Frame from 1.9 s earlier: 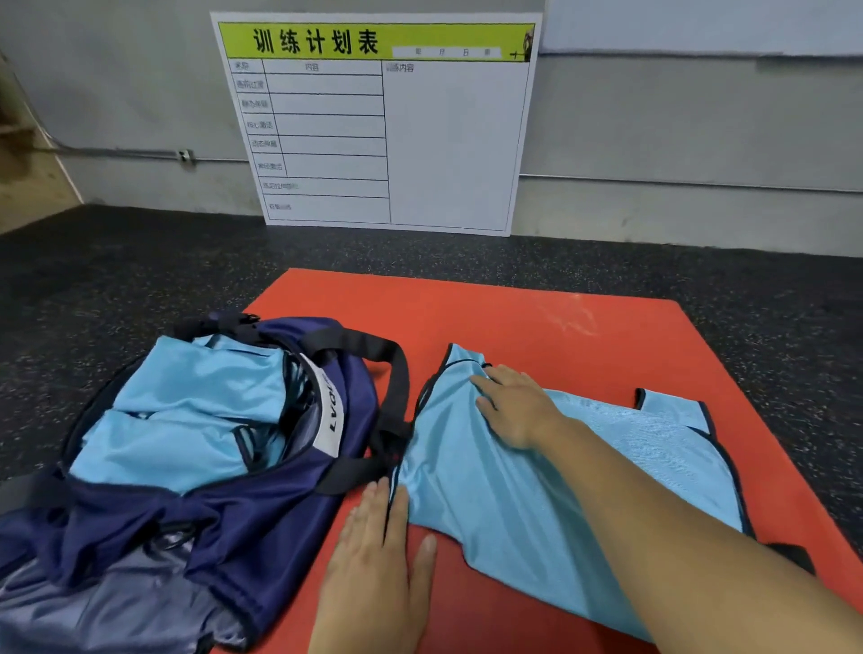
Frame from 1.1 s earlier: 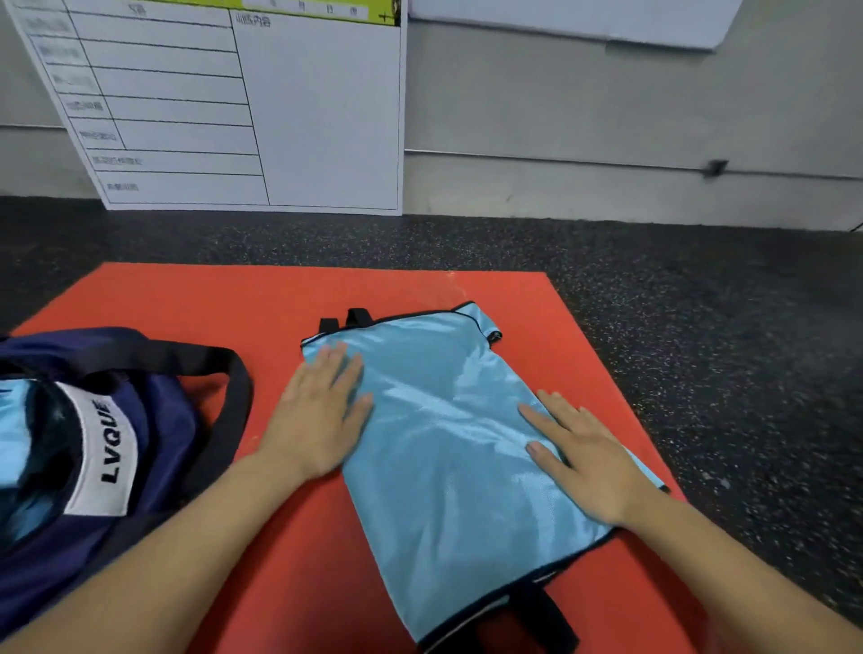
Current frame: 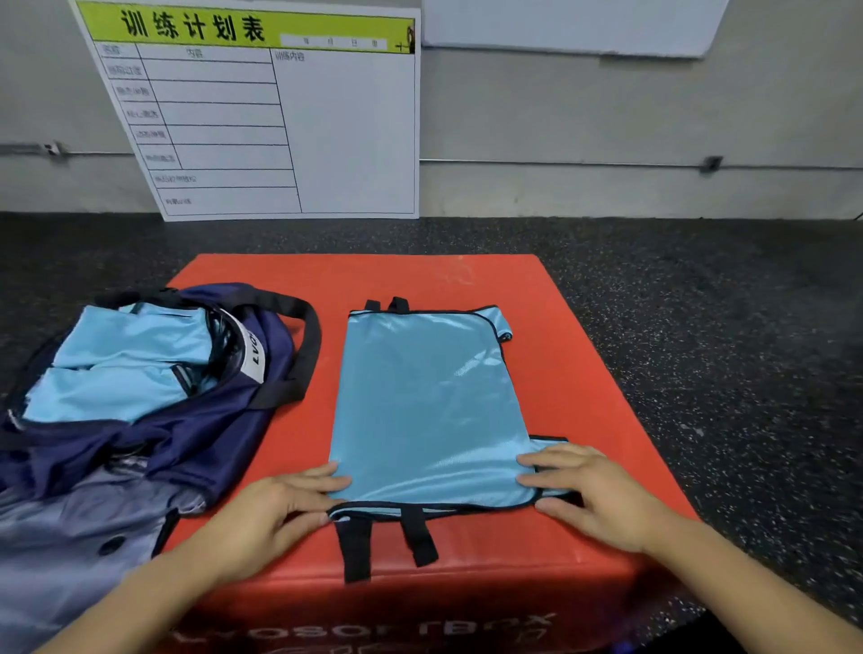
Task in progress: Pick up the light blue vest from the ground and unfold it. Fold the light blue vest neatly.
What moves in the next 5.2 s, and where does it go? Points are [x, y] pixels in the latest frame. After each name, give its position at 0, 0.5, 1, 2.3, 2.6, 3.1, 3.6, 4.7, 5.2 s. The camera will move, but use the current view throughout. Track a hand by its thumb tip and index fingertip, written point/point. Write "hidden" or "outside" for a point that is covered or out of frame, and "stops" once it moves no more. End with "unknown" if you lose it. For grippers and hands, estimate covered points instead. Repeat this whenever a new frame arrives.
light blue vest with black trim: [429, 411] [416, 425] [422, 413] [417, 383] [416, 385] [414, 382] [411, 381] [411, 371] [427, 403]
left hand: [333, 512]/[353, 498] [323, 526]/[334, 522] [333, 385]/[318, 407] [337, 361]/[352, 336] [335, 362]/[345, 339] [382, 378]/[372, 360] [391, 386]/[380, 368] [386, 404]/[388, 373] [401, 476]/[409, 430]
right hand: [535, 500]/[516, 475] [514, 506]/[512, 507] [488, 379]/[477, 379] [474, 352]/[465, 333] [473, 354]/[465, 340] [406, 369]/[410, 342] [409, 370]/[413, 341] [470, 380]/[472, 359] [483, 499]/[479, 443]

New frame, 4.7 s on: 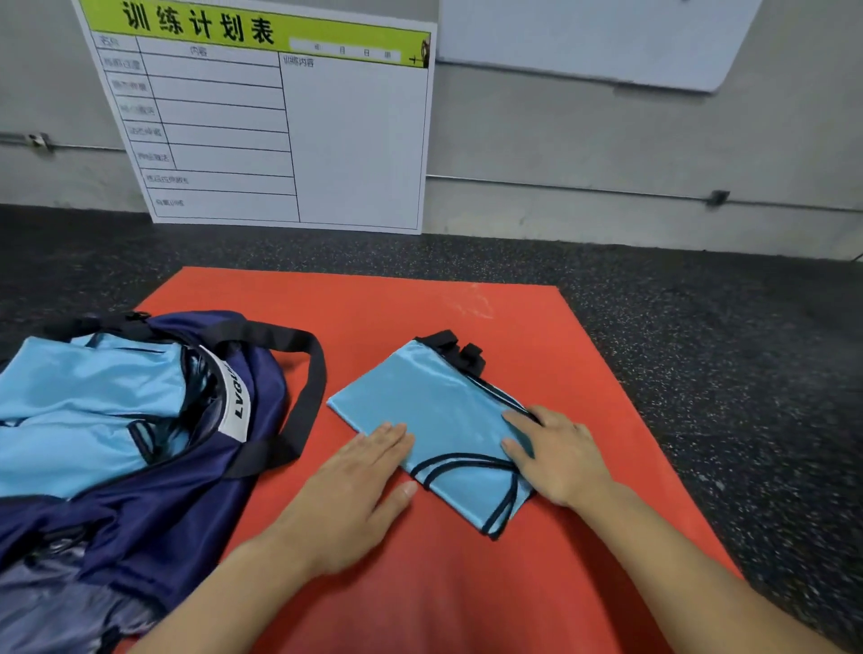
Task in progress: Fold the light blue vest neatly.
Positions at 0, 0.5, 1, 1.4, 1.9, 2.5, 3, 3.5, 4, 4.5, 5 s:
light blue vest with black trim: [438, 429] [465, 482] [458, 485] [461, 528] [443, 497] [440, 469] [442, 464] [440, 464] [441, 465] [457, 504] [484, 533]
left hand: [414, 484]/[413, 432] [434, 590]/[439, 513] [402, 584]/[409, 562] [388, 606]/[388, 620] [373, 479]/[384, 478] [375, 468]/[381, 440] [367, 477]/[374, 436] [338, 458]/[345, 422] [367, 438]/[383, 424] [353, 588]/[371, 526] outside/[435, 636]
right hand: [506, 440]/[506, 411] [542, 630]/[529, 537] [541, 589]/[537, 584] [557, 614]/[576, 617] [489, 426]/[478, 415] [501, 419]/[471, 384] [402, 451]/[421, 405] [356, 475]/[365, 427] [376, 531]/[373, 524] [495, 582]/[484, 585] [568, 561]/[554, 559]

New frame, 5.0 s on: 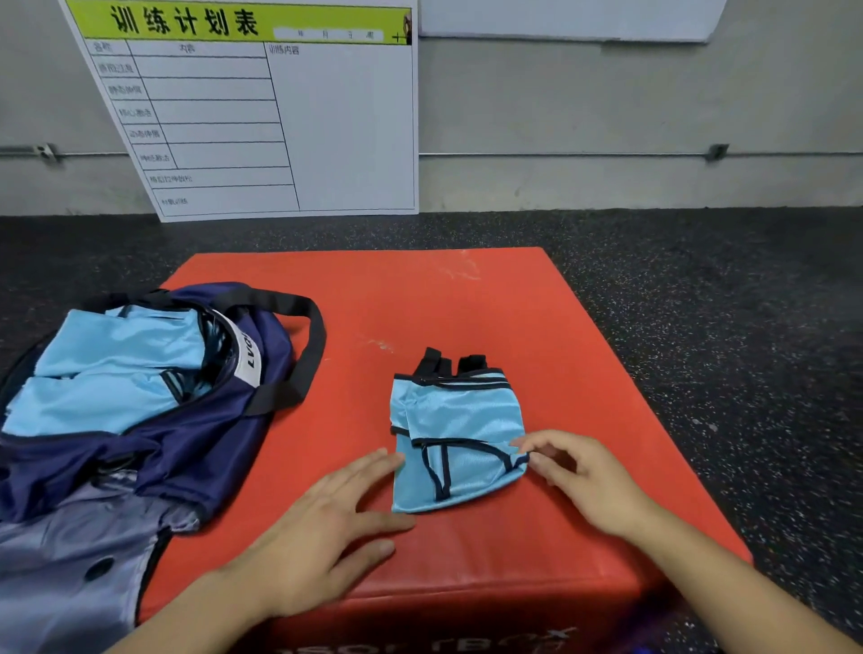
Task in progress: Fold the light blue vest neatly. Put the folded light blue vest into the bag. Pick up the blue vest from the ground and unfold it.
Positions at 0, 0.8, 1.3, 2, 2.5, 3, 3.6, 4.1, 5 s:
light blue vest with black trim: [456, 438] [460, 398] [451, 401] [458, 387] [382, 337] [109, 327] [109, 357] [122, 366] hidden
left hand: [392, 542]/[417, 514] [414, 408]/[425, 392] [419, 399]/[423, 399] [419, 403]/[428, 374] [334, 361]/[340, 319] [35, 360]/[52, 313] [80, 345]/[106, 314] [104, 342]/[123, 320] [756, 400]/[724, 339]
right hand: [528, 458]/[516, 457] [520, 383]/[522, 396] [477, 404]/[466, 393] [506, 398]/[495, 366] [441, 352]/[431, 310] [172, 332]/[159, 288] [106, 350]/[128, 319] [108, 345]/[141, 320] [778, 454]/[769, 400]

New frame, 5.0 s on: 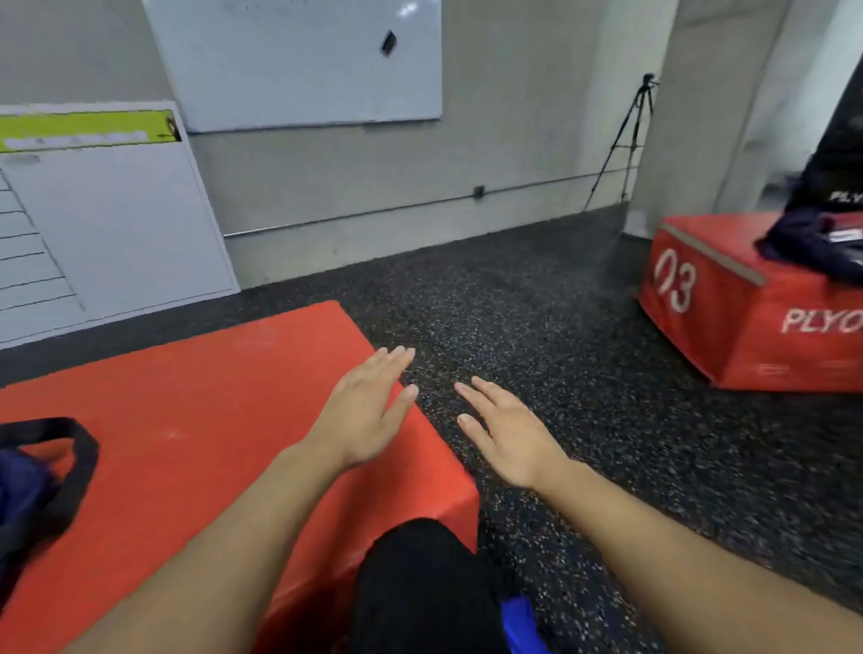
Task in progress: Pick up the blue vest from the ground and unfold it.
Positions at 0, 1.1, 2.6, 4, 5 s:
royal blue vest: [520, 627] outside [464, 321] [16, 208] [107, 230]
left hand: [413, 388]/[411, 353] [574, 640]/[570, 608] [453, 234]/[471, 159] outside outside
right hand: [462, 417]/[461, 383] outside [446, 251]/[436, 227] [262, 40]/[265, 60] [266, 94]/[241, 72]

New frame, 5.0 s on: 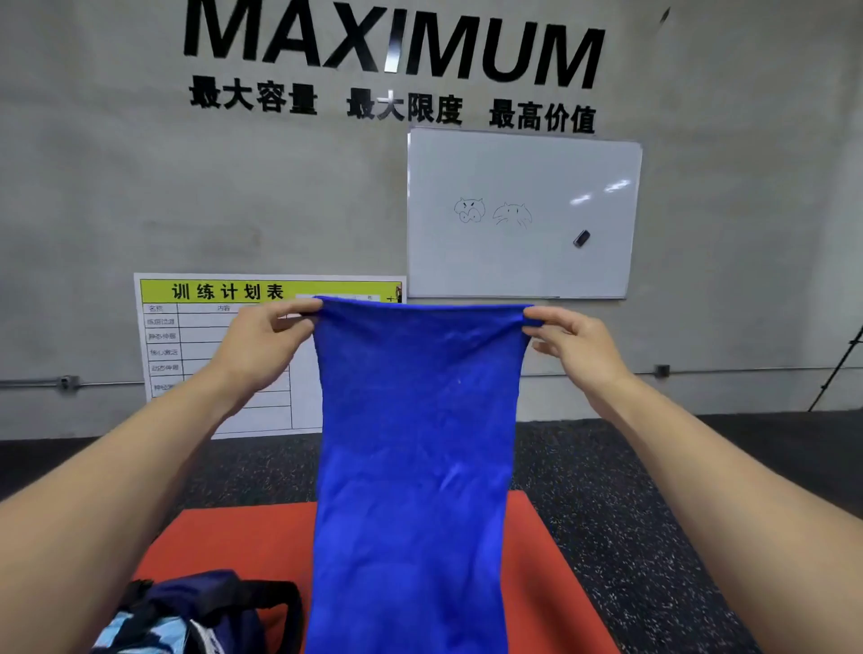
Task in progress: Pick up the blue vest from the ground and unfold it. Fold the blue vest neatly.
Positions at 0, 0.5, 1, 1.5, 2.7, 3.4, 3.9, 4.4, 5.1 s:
royal blue vest: [415, 479] [432, 473] outside outside outside outside outside outside outside
left hand: [306, 323]/[324, 304] [278, 428]/[302, 410] outside outside outside outside outside outside outside
right hand: [543, 335]/[526, 318] [599, 446]/[576, 427] outside outside outside outside outside outside outside

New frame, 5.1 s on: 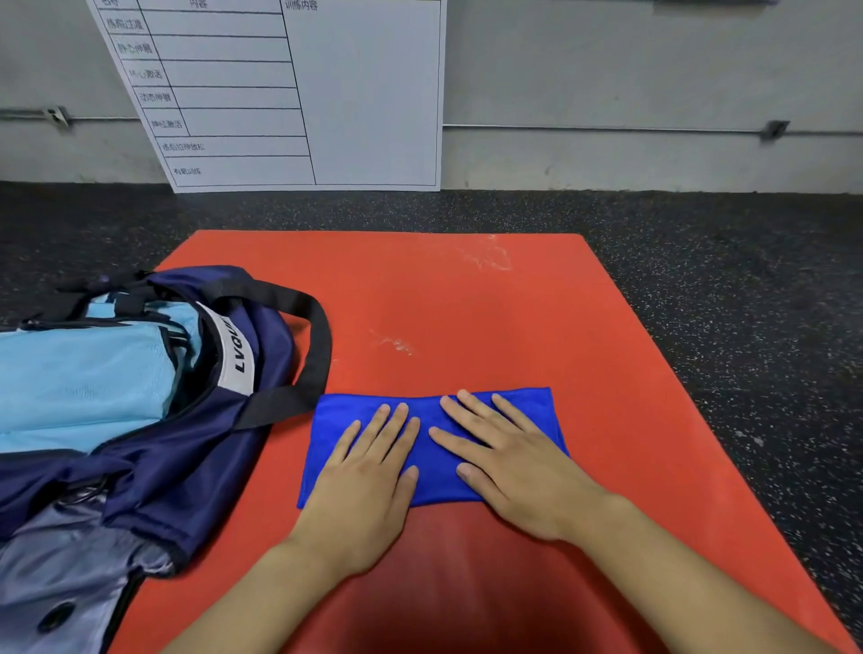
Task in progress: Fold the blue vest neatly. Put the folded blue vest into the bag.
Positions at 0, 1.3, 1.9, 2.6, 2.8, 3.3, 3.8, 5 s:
royal blue vest: [431, 448] [475, 463] [477, 458] [464, 411] [463, 413] [459, 406] [221, 325] [100, 366]
left hand: [409, 471]/[412, 428] [408, 510]/[431, 452] [441, 523]/[451, 516] [398, 378]/[401, 356] [428, 408]/[437, 394] [417, 423]/[435, 382] [151, 365]/[176, 288] [63, 329]/[106, 299]
right hand: [462, 461]/[435, 423] [450, 498]/[438, 440] [536, 561]/[522, 535] [474, 353]/[483, 350] [489, 356]/[486, 341] [494, 416]/[476, 379] [274, 348]/[256, 282] [69, 334]/[113, 297]

